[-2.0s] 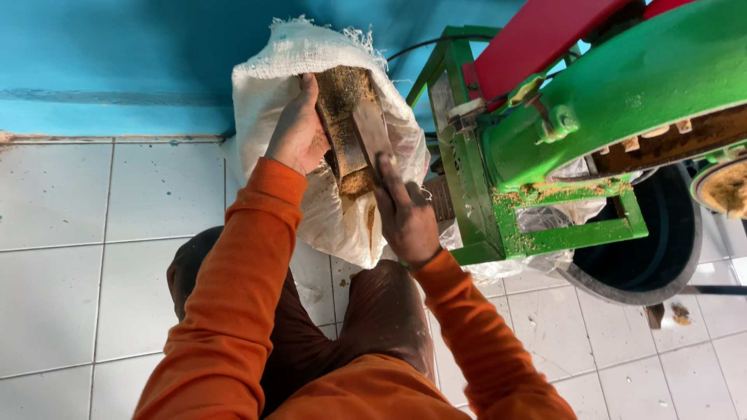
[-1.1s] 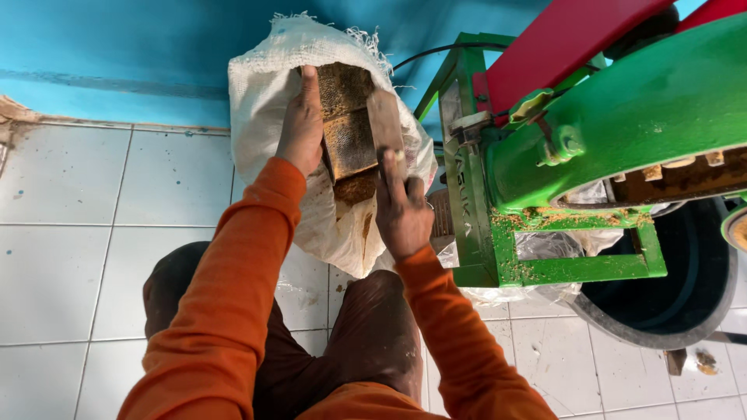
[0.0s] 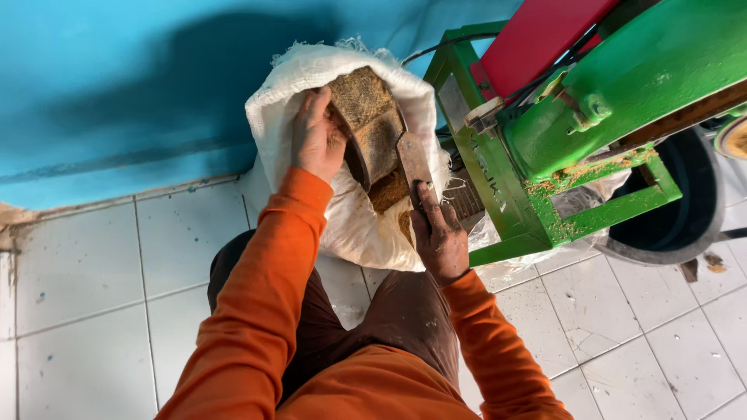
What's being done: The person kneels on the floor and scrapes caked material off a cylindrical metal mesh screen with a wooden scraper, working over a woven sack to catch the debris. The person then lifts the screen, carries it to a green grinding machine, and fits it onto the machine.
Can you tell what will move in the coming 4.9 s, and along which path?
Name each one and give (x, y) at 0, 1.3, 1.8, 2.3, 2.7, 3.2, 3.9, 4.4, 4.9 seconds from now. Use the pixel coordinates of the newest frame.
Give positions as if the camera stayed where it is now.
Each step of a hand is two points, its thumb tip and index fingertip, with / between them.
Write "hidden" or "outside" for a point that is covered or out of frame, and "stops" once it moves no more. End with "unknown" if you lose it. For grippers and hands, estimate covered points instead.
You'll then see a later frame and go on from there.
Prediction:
wooden scraper brush: (416, 175) (396, 135) (385, 137) (380, 119) (367, 118) (355, 131) (365, 182) (377, 154) (409, 177)
left hand: (330, 96)/(333, 96) (339, 109)/(342, 87) (317, 78)/(328, 81) (326, 83)/(337, 80) (331, 85)/(341, 88) (324, 97)/(330, 97) (312, 82)/(329, 85) (316, 91)/(335, 95) (331, 82)/(322, 80)
right hand: (414, 214)/(423, 184) (395, 187)/(403, 161) (388, 186)/(396, 153) (377, 163)/(381, 130) (378, 171)/(381, 140) (369, 180)/(374, 148) (367, 218)/(369, 192) (374, 197)/(383, 170) (403, 215)/(430, 189)

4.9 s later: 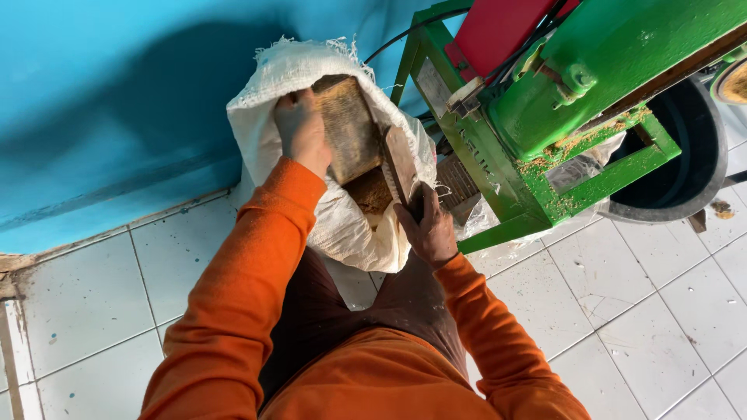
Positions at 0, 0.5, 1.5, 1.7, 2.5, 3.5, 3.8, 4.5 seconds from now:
cylindrical metal mesh screen: (345, 128) (333, 130) (352, 121) (348, 115) (328, 116) (327, 131) (325, 134) (338, 117)
wooden scraper brush: (399, 170) (362, 182) (385, 125) (372, 134) (373, 122) (349, 119) (347, 120) (342, 154)
left hand: (305, 85)/(296, 84) (279, 95)/(286, 106) (309, 91)/(305, 118) (303, 80)/(299, 113) (284, 53)/(283, 91) (283, 56)/(276, 92) (280, 57)/(273, 94) (280, 78)/(277, 117)
right hand: (398, 210)/(423, 180) (381, 207)/(376, 177) (382, 151)/(356, 131) (389, 134)/(377, 119) (406, 155)/(374, 132) (388, 132)/(350, 114) (387, 136)/(350, 116) (350, 171)/(344, 144)

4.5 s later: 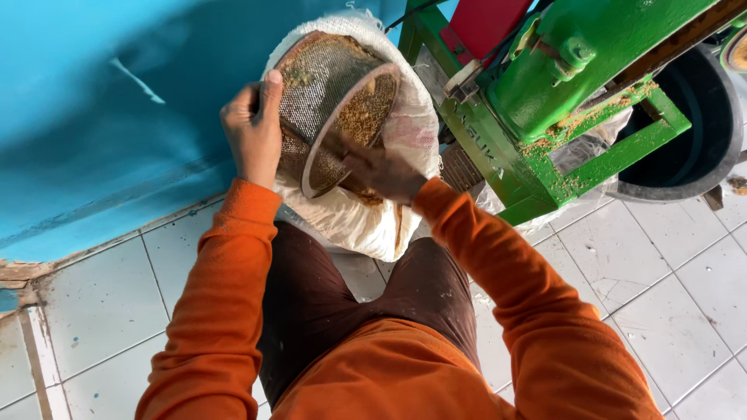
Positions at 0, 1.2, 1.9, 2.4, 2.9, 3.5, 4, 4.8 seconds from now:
cylindrical metal mesh screen: (333, 111) (342, 134) (277, 127) (305, 91) (311, 110) (283, 93) (274, 104) (292, 67)
wooden scraper brush: (341, 148) hidden (315, 144) (327, 116) (339, 88) (390, 125) (344, 103) (344, 131)
left hand: (273, 75)/(272, 114) (263, 126)/(233, 128) (249, 63)/outside (329, 158)/(240, 97) (243, 135)/(252, 140) (221, 100)/(221, 98) (282, 91)/(195, 62) (317, 111)/(238, 66)
right hand: (350, 164)/(343, 138) (360, 171)/(355, 165) (305, 192)/(306, 178) (326, 110)/(314, 100) (385, 121)/(362, 119) (383, 157)/(392, 114) (391, 131)/(366, 98) (372, 163)/(352, 129)

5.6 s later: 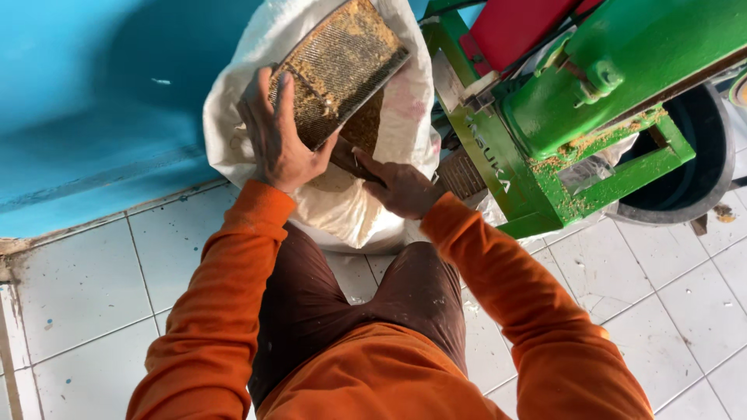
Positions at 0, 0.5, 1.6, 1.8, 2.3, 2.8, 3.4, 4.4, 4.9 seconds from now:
cylindrical metal mesh screen: (336, 72) (349, 68) (342, 76) (346, 71) (332, 87) (329, 97) (336, 85) (334, 58) (321, 68)
wooden scraper brush: (354, 161) (358, 145) (367, 105) (330, 130) (379, 78) (361, 61) (359, 91) (378, 103) (353, 99)
left hand: (335, 123)/(282, 75) (330, 114)/(279, 65) (312, 118)/(246, 70) (314, 110)/(248, 59) (330, 72)/outside (332, 63)/outside (328, 56)/outside (327, 63)/outside (292, 90)/(201, 45)
right hand: (367, 187)/(361, 146) (371, 180)/(366, 140) (373, 144)/(371, 123) (342, 157)/(346, 128) (409, 125)/(382, 90) (390, 94)/(355, 71) (394, 103)/(363, 78) (398, 147)/(391, 102) (374, 162)/(380, 112)

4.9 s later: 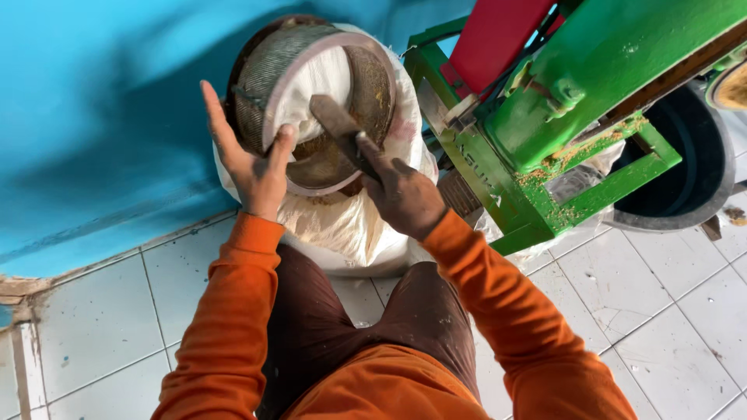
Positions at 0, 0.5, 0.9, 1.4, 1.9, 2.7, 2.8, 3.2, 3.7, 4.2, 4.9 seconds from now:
cylindrical metal mesh screen: (313, 105) (297, 107) (309, 117) (310, 120) (307, 114) (299, 115) (299, 111) (271, 111) (305, 114) (340, 131) (335, 135)
wooden scraper brush: (343, 131) (388, 107) (372, 132) (376, 133) (405, 117) (429, 141) (428, 142) (367, 188) (353, 194) stops
left hand: (287, 126)/(204, 92) (238, 126)/(238, 123) (269, 133)/(215, 122) (268, 137)/(210, 127) (255, 131)/(219, 128) (248, 137)/(207, 131) (245, 144)/(192, 130) (225, 145)/(124, 126) (246, 153)/(156, 124) (346, 209)/(253, 184) (258, 148)/(233, 126)
right hand: (368, 187)/(370, 141) (413, 177)/(433, 128) (407, 179)/(413, 139) (403, 185)/(409, 148) (425, 183)/(448, 146) (427, 193)/(455, 158) (429, 194)/(457, 160) (373, 195)/(382, 160) (408, 168)/(394, 155) (417, 168)/(375, 152) (420, 91)/(383, 91)

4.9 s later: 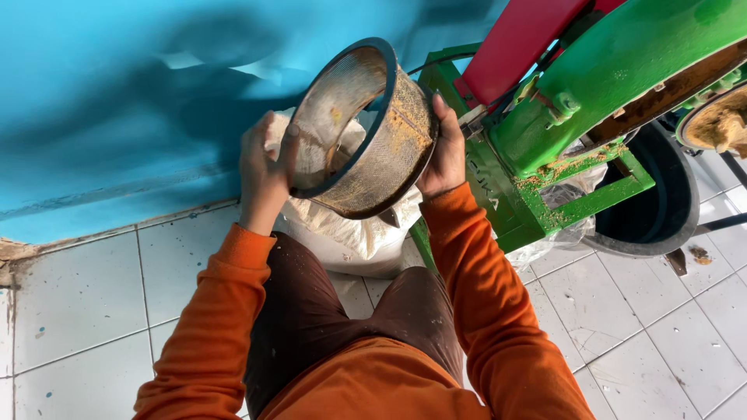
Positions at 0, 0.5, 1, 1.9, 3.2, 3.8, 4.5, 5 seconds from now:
cylindrical metal mesh screen: (362, 128) (334, 154) (335, 155) (286, 124) (667, 185) (679, 127) (630, 115) (620, 119)
left hand: (293, 131)/(270, 111) (284, 149)/(287, 150) (291, 151)/(249, 137) (233, 138)/(217, 125) (601, 267)/(596, 159) (645, 182)/(695, 148) (601, 118)/(655, 83) (598, 109)/(662, 70)
right hand: (441, 97)/(409, 94) (397, 135)/(382, 133) (437, 104)/(411, 113) (402, 167)/(409, 161) (650, 219)/(663, 202) (651, 176)/(652, 156) (629, 138)/(633, 132) (618, 131)/(623, 125)

